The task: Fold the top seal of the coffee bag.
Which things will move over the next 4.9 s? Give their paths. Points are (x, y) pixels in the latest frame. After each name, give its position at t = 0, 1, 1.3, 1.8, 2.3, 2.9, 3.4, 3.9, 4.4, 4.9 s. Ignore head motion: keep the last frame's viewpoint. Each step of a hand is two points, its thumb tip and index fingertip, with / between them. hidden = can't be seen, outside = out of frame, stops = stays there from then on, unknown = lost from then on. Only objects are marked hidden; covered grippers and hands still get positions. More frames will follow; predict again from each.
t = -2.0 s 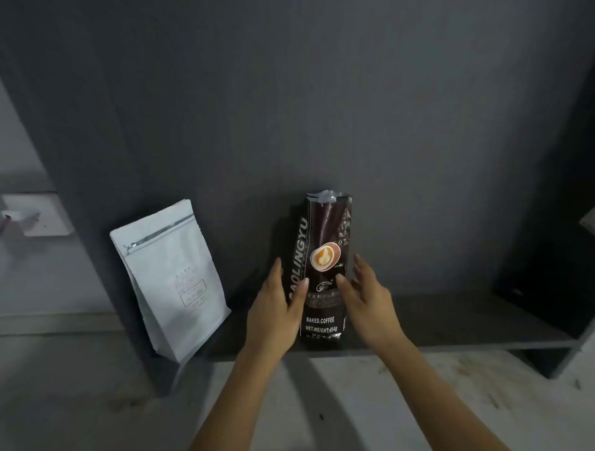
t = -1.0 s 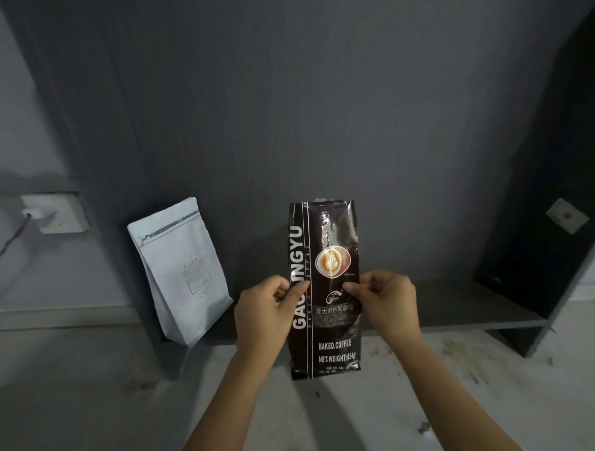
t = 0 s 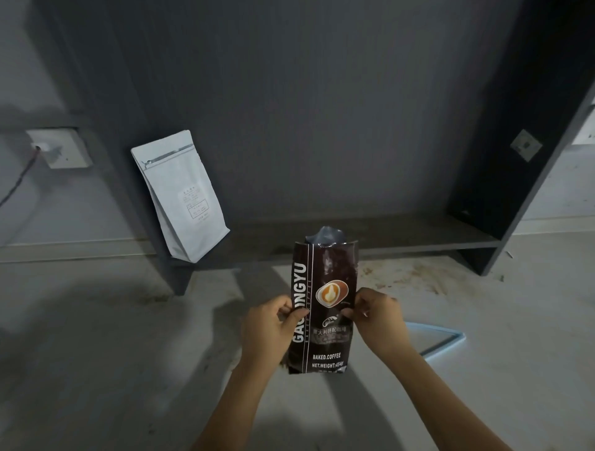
dark brown coffee bag: (323, 305) (322, 307) (324, 302) (322, 308) (322, 313) (317, 318) (317, 321) (321, 337) (321, 343) (321, 346)
left hand: (308, 307)/(291, 317) (318, 311)/(289, 270) (330, 307)/(319, 275) (325, 299)/(319, 281) (316, 291)/(315, 284) (313, 310)/(307, 291) (312, 317)/(309, 309) (293, 296)/(305, 285) (315, 291)/(307, 283) (317, 309)/(310, 285)
right hand: (346, 311)/(359, 314) (342, 310)/(353, 312) (332, 308)/(352, 271) (321, 299)/(327, 282) (326, 295)/(327, 280) (335, 288)/(338, 284) (326, 314)/(327, 304) (345, 289)/(341, 282) (355, 295)/(342, 294) (323, 301)/(322, 293)

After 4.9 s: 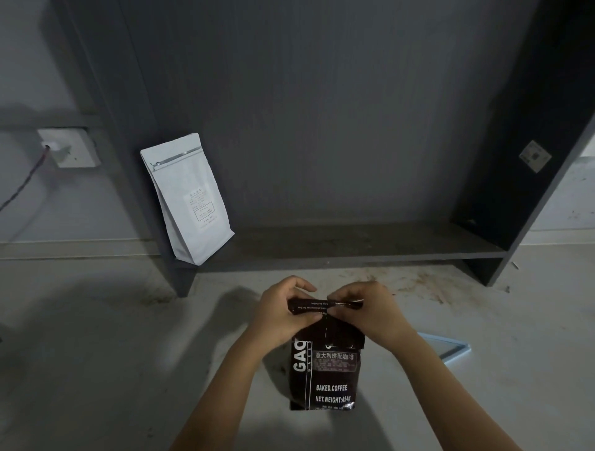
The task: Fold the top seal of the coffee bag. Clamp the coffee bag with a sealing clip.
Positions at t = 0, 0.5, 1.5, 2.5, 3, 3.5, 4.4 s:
dark brown coffee bag: (325, 354) (324, 358) (325, 359) (327, 342) (326, 335) (327, 331) (325, 330)
light blue sealing clip: (445, 348) (445, 348) (445, 348) (445, 348) (445, 348) (417, 336) (383, 280)
left hand: (322, 316)/(315, 292) (319, 306)/(322, 306) (307, 303)/(321, 309) (323, 328)/(320, 319) (328, 324)/(321, 323) (326, 321)/(319, 319) (329, 318)/(322, 312)
right hand: (328, 308)/(327, 300) (331, 310)/(329, 310) (343, 306)/(343, 312) (344, 327)/(353, 330) (390, 315)/(388, 288) (417, 357)/(418, 323) (386, 304)/(385, 295)

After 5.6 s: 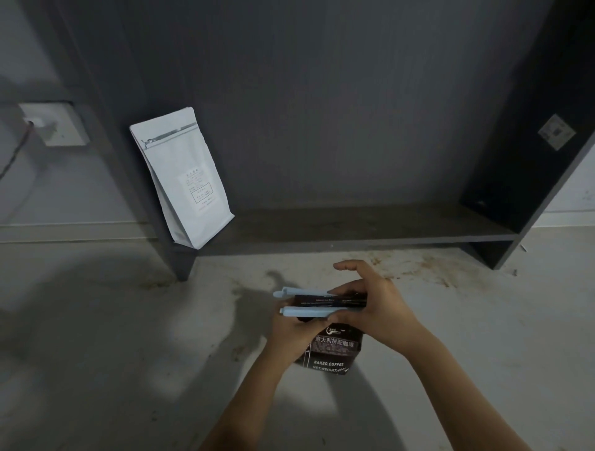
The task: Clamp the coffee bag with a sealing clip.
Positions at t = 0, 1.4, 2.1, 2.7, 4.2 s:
dark brown coffee bag: (331, 337) (320, 336) (321, 336) (320, 336) (321, 290)
light blue sealing clip: (316, 304) (302, 298) (305, 298) (304, 298) (299, 257)
left hand: (339, 315)/(329, 303) (305, 299)/(305, 291) (302, 297)/(304, 291) (300, 294)/(303, 292) (324, 310)/(305, 274)
right hand: (327, 321)/(332, 267) (309, 299)/(315, 287) (312, 298)/(320, 288) (315, 297)/(320, 288) (327, 229)/(325, 230)

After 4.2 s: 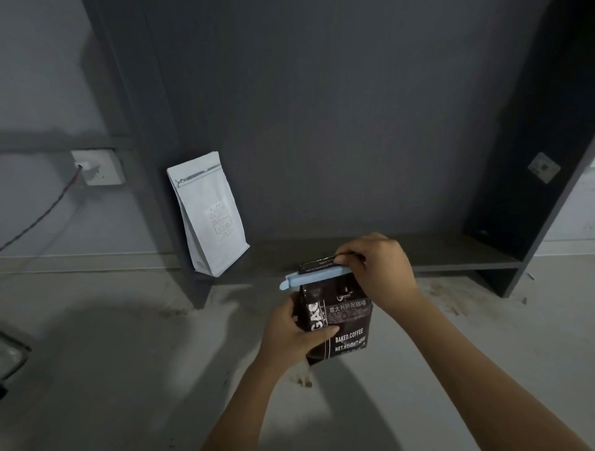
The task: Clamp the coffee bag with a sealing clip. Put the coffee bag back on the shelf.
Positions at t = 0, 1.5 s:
dark brown coffee bag: (335, 312) (246, 222)
light blue sealing clip: (317, 276) (228, 203)
left hand: (338, 331)/(319, 298) (261, 238)/(245, 233)
right hand: (339, 254)/(337, 256) (265, 251)/(266, 226)

